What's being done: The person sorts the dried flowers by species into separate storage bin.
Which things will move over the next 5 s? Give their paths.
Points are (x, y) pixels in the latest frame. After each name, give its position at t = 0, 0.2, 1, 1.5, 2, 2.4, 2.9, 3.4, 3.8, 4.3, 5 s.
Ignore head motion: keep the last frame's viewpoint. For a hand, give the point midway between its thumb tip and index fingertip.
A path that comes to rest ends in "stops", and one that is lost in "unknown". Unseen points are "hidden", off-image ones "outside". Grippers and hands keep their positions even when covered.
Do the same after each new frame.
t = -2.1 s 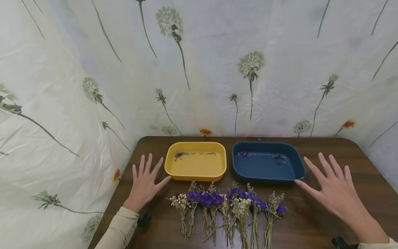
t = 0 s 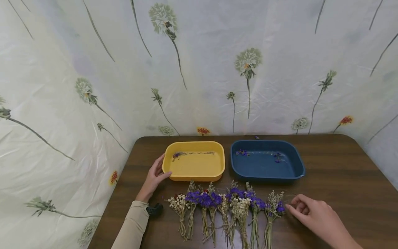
purple dried flower bunch: (272, 214) (272, 214) (272, 214) (267, 216) (271, 216) (272, 211) (270, 199) (268, 197) (265, 189) (255, 180) (237, 170)
right hand: (292, 204) (287, 210) (275, 216) (272, 221) (276, 219) (280, 212) (277, 202) (273, 200) (269, 193) (260, 183) (246, 172)

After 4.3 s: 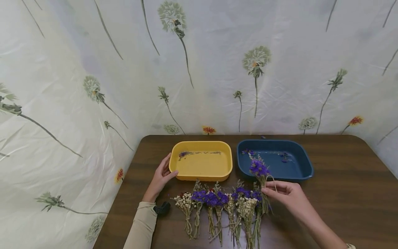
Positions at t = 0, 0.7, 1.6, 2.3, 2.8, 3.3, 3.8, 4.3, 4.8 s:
purple dried flower bunch: (262, 180) (244, 169) (221, 156) (206, 156) (202, 160) stops
right hand: (267, 183) (253, 171) (230, 158) (216, 158) (213, 160) (214, 162) (215, 161) (220, 168) (225, 182)

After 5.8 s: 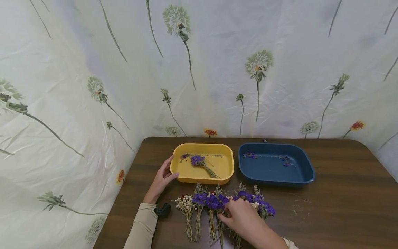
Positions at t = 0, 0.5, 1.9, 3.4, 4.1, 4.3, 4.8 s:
purple dried flower bunch: (220, 212) (219, 212) (220, 203) (218, 180) (213, 170) (212, 168) (207, 166)
right hand: (229, 216) (227, 219) (223, 208) (226, 180) (223, 168) (221, 166) (218, 163)

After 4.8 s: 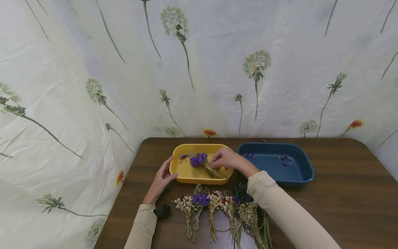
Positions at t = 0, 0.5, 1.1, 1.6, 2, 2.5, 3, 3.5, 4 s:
purple dried flower bunch: (206, 167) (202, 168) (202, 172) stops
right hand: (217, 163) (212, 165) (212, 171) (211, 173) (211, 171) (213, 170) (215, 177) (213, 195) (208, 209)

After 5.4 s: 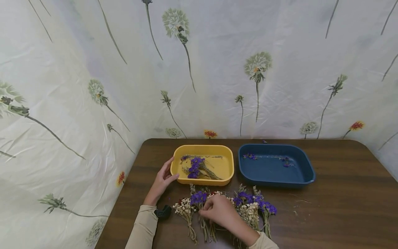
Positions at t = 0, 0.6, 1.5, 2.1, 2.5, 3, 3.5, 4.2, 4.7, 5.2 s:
purple dried flower bunch: (201, 210) (204, 203) (208, 191) (217, 178) (217, 166) (214, 162) stops
right hand: (208, 211) (210, 202) (215, 189) (223, 176) (224, 166) (221, 161) (219, 164) (224, 164) (221, 157) (230, 156)

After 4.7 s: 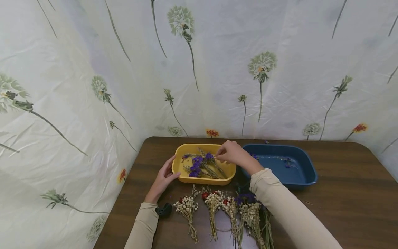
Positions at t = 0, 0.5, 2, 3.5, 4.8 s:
purple dried flower bunch: (267, 218) (267, 218) (267, 218) (269, 217) (271, 203)
right hand: (223, 156) (232, 155) (265, 198) (275, 218) (276, 202)

